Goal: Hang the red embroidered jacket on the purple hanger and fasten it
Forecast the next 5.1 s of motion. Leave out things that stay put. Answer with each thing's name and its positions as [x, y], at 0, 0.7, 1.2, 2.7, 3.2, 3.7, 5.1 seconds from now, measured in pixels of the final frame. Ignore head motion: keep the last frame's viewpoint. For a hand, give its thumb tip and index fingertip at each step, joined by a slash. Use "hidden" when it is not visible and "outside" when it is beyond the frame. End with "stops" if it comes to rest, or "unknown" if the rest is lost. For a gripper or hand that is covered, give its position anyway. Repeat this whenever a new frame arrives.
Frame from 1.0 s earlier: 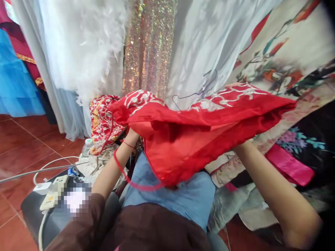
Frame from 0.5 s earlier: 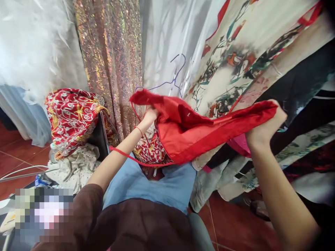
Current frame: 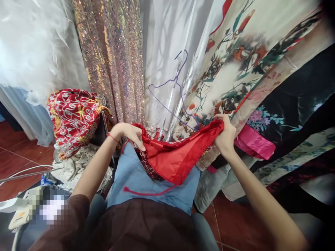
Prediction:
red embroidered skirt with drawstring: [173, 155] [162, 147] [166, 147] [162, 142] [162, 140] [161, 132] [165, 131]
left hand: [146, 146]/[143, 140] [162, 117]/[163, 109] [170, 115]/[165, 117] [147, 128]/[142, 122] unknown
right hand: [213, 126]/[211, 119] [190, 149]/[182, 149] [196, 153]/[194, 151] [184, 110]/[183, 108] [189, 110]/[186, 108] [192, 111]/[190, 107] [194, 112]/[200, 103]

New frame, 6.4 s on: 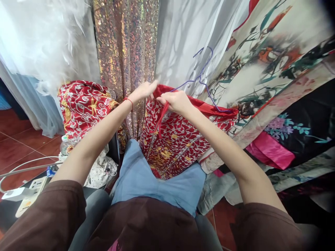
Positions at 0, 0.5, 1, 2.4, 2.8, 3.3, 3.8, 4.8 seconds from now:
red embroidered skirt with drawstring: [175, 132] [173, 133] [172, 132] [183, 130] [184, 132] [184, 129] [183, 128] [184, 124]
left hand: [156, 85]/[155, 95] [161, 90]/[166, 93] [167, 101]/[163, 97] [170, 101]/[162, 101] [172, 102]/[161, 94] [158, 133]/[158, 132] [158, 133]/[159, 134] [169, 90]/[162, 91]
right hand: [158, 97]/[163, 104] [167, 59]/[172, 74] [174, 75]/[174, 76] [163, 128]/[163, 130] [161, 130]/[161, 132] [158, 129]/[161, 133] [162, 112]/[160, 115] [168, 98]/[168, 102]

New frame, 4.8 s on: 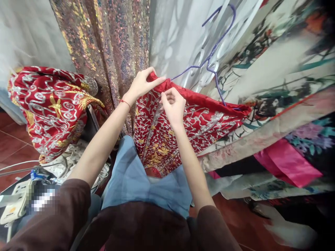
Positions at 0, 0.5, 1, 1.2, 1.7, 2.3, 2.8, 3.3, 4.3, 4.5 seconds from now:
red embroidered skirt with drawstring: [181, 127] [183, 127] [181, 123] [175, 124] [176, 129] [175, 132] [176, 133] [177, 130] [180, 132] [179, 131]
left hand: [163, 81]/[154, 82] [162, 81]/[155, 84] [164, 79]/[156, 87] [164, 80]/[156, 87] [163, 78]/[158, 86] [166, 90]/[166, 89] [147, 99]/[152, 110] [161, 121]/[158, 128] [164, 92]/[160, 98] [161, 96]/[158, 99]
right hand: [160, 93]/[161, 98] [159, 95]/[159, 95] [163, 96]/[165, 101] [163, 97]/[165, 102] [172, 92]/[174, 88] [168, 91]/[166, 91] [178, 101]/[172, 110] [154, 108]/[154, 110] [161, 111]/[160, 117] [160, 106]/[160, 110]

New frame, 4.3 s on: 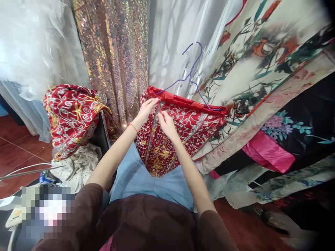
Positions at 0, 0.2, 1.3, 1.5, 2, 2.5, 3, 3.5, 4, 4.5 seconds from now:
left hand: [160, 98]/[157, 103] [158, 101]/[155, 104] [155, 99]/[157, 101] [155, 100]/[157, 102] [161, 105]/[156, 107] [156, 103]/[155, 108] [153, 105]/[149, 113] [155, 110]/[151, 111] [148, 98]/[148, 96] [144, 93]/[146, 89]
right hand: [158, 113]/[158, 118] [157, 109]/[158, 113] [157, 101]/[156, 105] [156, 100]/[155, 105] [158, 103]/[157, 107] [164, 80]/[157, 89] [152, 107]/[154, 119] [152, 107]/[155, 110] [148, 115]/[152, 121] [145, 93]/[148, 97]

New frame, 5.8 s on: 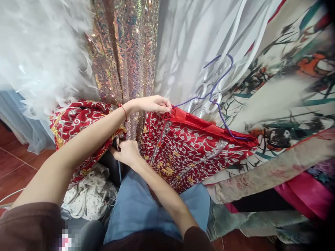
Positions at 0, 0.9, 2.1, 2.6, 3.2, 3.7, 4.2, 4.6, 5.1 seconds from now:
left hand: [166, 113]/[169, 108] [163, 115]/[163, 115] [160, 121]/[161, 123] [163, 117]/[157, 120] [164, 116]/[159, 121] [162, 116]/[155, 119] [170, 122]/[169, 124] [167, 126]/[167, 126] [167, 113]/[166, 113]
right hand: [107, 148]/[115, 148] [99, 152]/[110, 152] [163, 125]/[163, 131] [186, 126]/[180, 131] [182, 106]/[175, 109] [187, 109]/[178, 111] [177, 114]/[172, 112] [169, 122]/[164, 122] [173, 115]/[172, 116]

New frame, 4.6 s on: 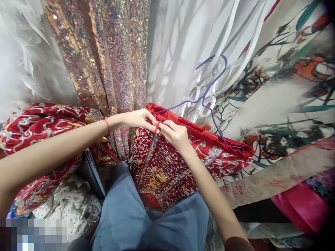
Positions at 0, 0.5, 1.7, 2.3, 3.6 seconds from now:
red embroidered jacket: [46, 131] [46, 131] [46, 131] [46, 131] [38, 153]
left hand: [158, 132]/[158, 132] [157, 117]/[156, 118] [149, 110]/[148, 109] [149, 112]/[149, 112] [77, 167]/[25, 138]
right hand: [159, 127]/[155, 127] [164, 120]/[163, 120] [180, 128]/[180, 127] [235, 149]/[236, 151] [78, 165]/[66, 143]

